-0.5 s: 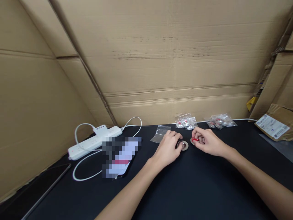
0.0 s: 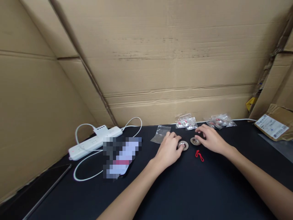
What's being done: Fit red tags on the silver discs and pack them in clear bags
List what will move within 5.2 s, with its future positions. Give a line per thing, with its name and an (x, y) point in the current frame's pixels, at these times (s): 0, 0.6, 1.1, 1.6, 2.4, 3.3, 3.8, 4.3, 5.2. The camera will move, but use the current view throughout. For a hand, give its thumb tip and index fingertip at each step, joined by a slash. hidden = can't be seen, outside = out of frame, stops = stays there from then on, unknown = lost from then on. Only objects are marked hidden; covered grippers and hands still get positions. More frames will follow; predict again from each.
silver disc: (184, 145) (185, 142) (188, 137) (185, 137) (183, 135) (183, 141) (183, 141) (182, 139) (187, 140)
silver disc: (195, 141) (189, 140) (190, 136) (189, 137) (190, 132) (193, 138) stops
red loop tag: (197, 153) (197, 153) (197, 153) (197, 153) (197, 153) (197, 153) (195, 152) (193, 137) (191, 140)
left hand: (184, 143)/(183, 142) (187, 136)/(188, 139) (189, 138)/(190, 136) (190, 137)/(183, 135) (188, 136)/(184, 137) (182, 142)/(185, 143) (182, 142)/(184, 136) (185, 137)/(186, 140) (190, 136)/(191, 141)
right hand: (196, 137)/(195, 136) (188, 139)/(191, 138) (187, 138)/(191, 138) (188, 143)/(183, 136) (191, 133)/(191, 133) (196, 136)/(193, 136) (196, 153)/(197, 154) (190, 139)/(188, 140) (190, 139)/(188, 141)

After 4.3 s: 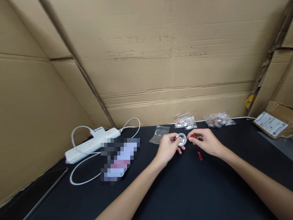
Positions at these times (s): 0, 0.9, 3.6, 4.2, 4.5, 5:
silver disc: (181, 139) (186, 140) (183, 141) (186, 141) (190, 141) (180, 140)
red loop tag: (192, 137) (190, 140) (185, 141) (187, 141) (189, 143) (179, 141)
left hand: (184, 137)/(185, 140) (188, 136)/(190, 141) (183, 141)/(182, 140) (187, 141)/(186, 140) (189, 139)/(187, 140) (179, 137)/(179, 139)

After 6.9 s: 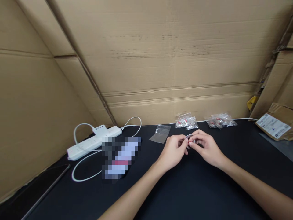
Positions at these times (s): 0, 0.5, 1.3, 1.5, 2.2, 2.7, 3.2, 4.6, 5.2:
red loop tag: (190, 142) (190, 141) (196, 140) (195, 139) (195, 140) (195, 141) (194, 142) (193, 138) (190, 132)
left hand: (190, 139)/(192, 145) (187, 138)/(190, 144) (196, 141)/(196, 146) (194, 140)/(197, 144) (193, 141)/(192, 142) (192, 141)/(190, 143) (189, 139)/(188, 141) (188, 141)/(186, 139) (184, 136)/(189, 137)
right hand: (190, 142)/(189, 143) (191, 140)/(189, 140) (194, 139)/(192, 143) (195, 139)/(192, 142) (193, 140)/(189, 141) (190, 147)/(187, 133) (191, 144)/(192, 141) (192, 138)/(190, 135) (193, 140)/(184, 134)

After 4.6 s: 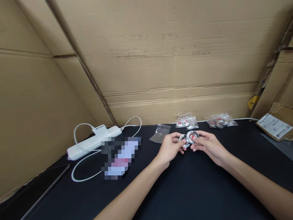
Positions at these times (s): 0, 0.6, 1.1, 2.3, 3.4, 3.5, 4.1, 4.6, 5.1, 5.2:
silver disc: (184, 141) (187, 138) (187, 137) (190, 136) (192, 129) (193, 129) (191, 131) (188, 135) (190, 134) (189, 137)
silver disc: (192, 137) (188, 136) (188, 136) (191, 136) (193, 129) (193, 128) (192, 130) (189, 135) (191, 133) (189, 136)
red loop tag: (193, 138) (191, 131) (192, 131) (190, 139) (194, 132) (194, 131) (193, 133) (190, 138) (192, 137) (191, 139)
clear zip bag: (160, 133) (160, 133) (160, 133) (160, 133) (160, 133) (165, 130) (177, 145) (178, 143) (181, 141) (181, 142)
left hand: (189, 140)/(187, 139) (185, 135)/(189, 137) (185, 134)/(187, 133) (187, 131)/(192, 134) (171, 127)/(169, 128) (166, 127)/(163, 127) (174, 138)/(170, 135) (180, 139)/(178, 139) (181, 135)/(182, 138) (182, 136)/(183, 139)
right hand: (193, 138)/(191, 135) (193, 140)/(185, 134) (193, 141)/(186, 132) (192, 140)/(189, 133) (194, 135)/(194, 133) (195, 134)/(195, 133) (194, 135)/(193, 135) (191, 139)/(190, 139) (192, 138)/(193, 138) (191, 140)/(192, 141)

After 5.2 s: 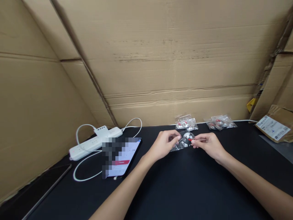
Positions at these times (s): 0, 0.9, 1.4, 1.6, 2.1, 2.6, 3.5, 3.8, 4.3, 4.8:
silver disc: (188, 138) (186, 144) (184, 144) (185, 148) (187, 145) (189, 149) (190, 148) (190, 146) (191, 153) (190, 160)
silver disc: (189, 137) (186, 143) (185, 144) (186, 148) (188, 145) (189, 148) (190, 147) (190, 145) (191, 153) (190, 159)
red loop tag: (190, 141) hidden hidden (184, 148) (188, 145) (189, 148) (191, 146) (191, 145) (192, 152) (190, 155)
clear zip bag: (180, 143) (185, 149) (186, 147) (185, 145) (187, 142) (190, 144) (190, 146) (190, 144) (191, 151) (190, 156)
left hand: (181, 137)/(182, 141) (191, 146)/(190, 145) (191, 143)/(187, 141) (190, 140)/(186, 139) (188, 136)/(188, 136) (188, 137)/(189, 137) (184, 135)/(186, 138) (188, 137)/(188, 137) (192, 143)/(191, 142) (188, 146)/(187, 154)
right hand: (190, 142)/(191, 142) (190, 146)/(190, 145) (192, 138)/(190, 137) (191, 141)/(190, 135) (194, 136)/(197, 131) (194, 136)/(194, 136) (198, 134)/(195, 133) (196, 135)/(195, 132) (191, 143)/(192, 143) (191, 147)/(192, 148)

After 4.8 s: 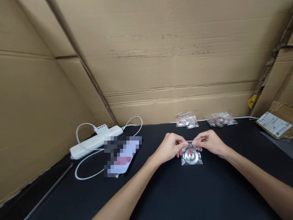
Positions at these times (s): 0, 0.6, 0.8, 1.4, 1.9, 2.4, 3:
silver disc: (191, 156) (189, 155) (188, 149) (198, 131) (218, 118) hidden hidden
silver disc: (191, 156) (189, 155) (188, 149) (199, 130) (218, 117) hidden hidden
red loop tag: (191, 152) (189, 152) (189, 147) (200, 129) (217, 117) hidden hidden
clear zip bag: (191, 153) (189, 152) (188, 147) (200, 128) (216, 116) (214, 118) (221, 119)
left hand: (189, 143)/(188, 151) (187, 143)/(186, 149) (187, 140)/(186, 145) (179, 126)/(183, 131) (179, 129)/(182, 136) (181, 133)/(182, 137) (181, 132)/(181, 134)
right hand: (192, 144)/(193, 145) (195, 143)/(195, 143) (194, 142)/(192, 140) (203, 127)/(203, 127) (221, 113)/(221, 113) (217, 118)/(222, 115) (210, 120)/(219, 115)

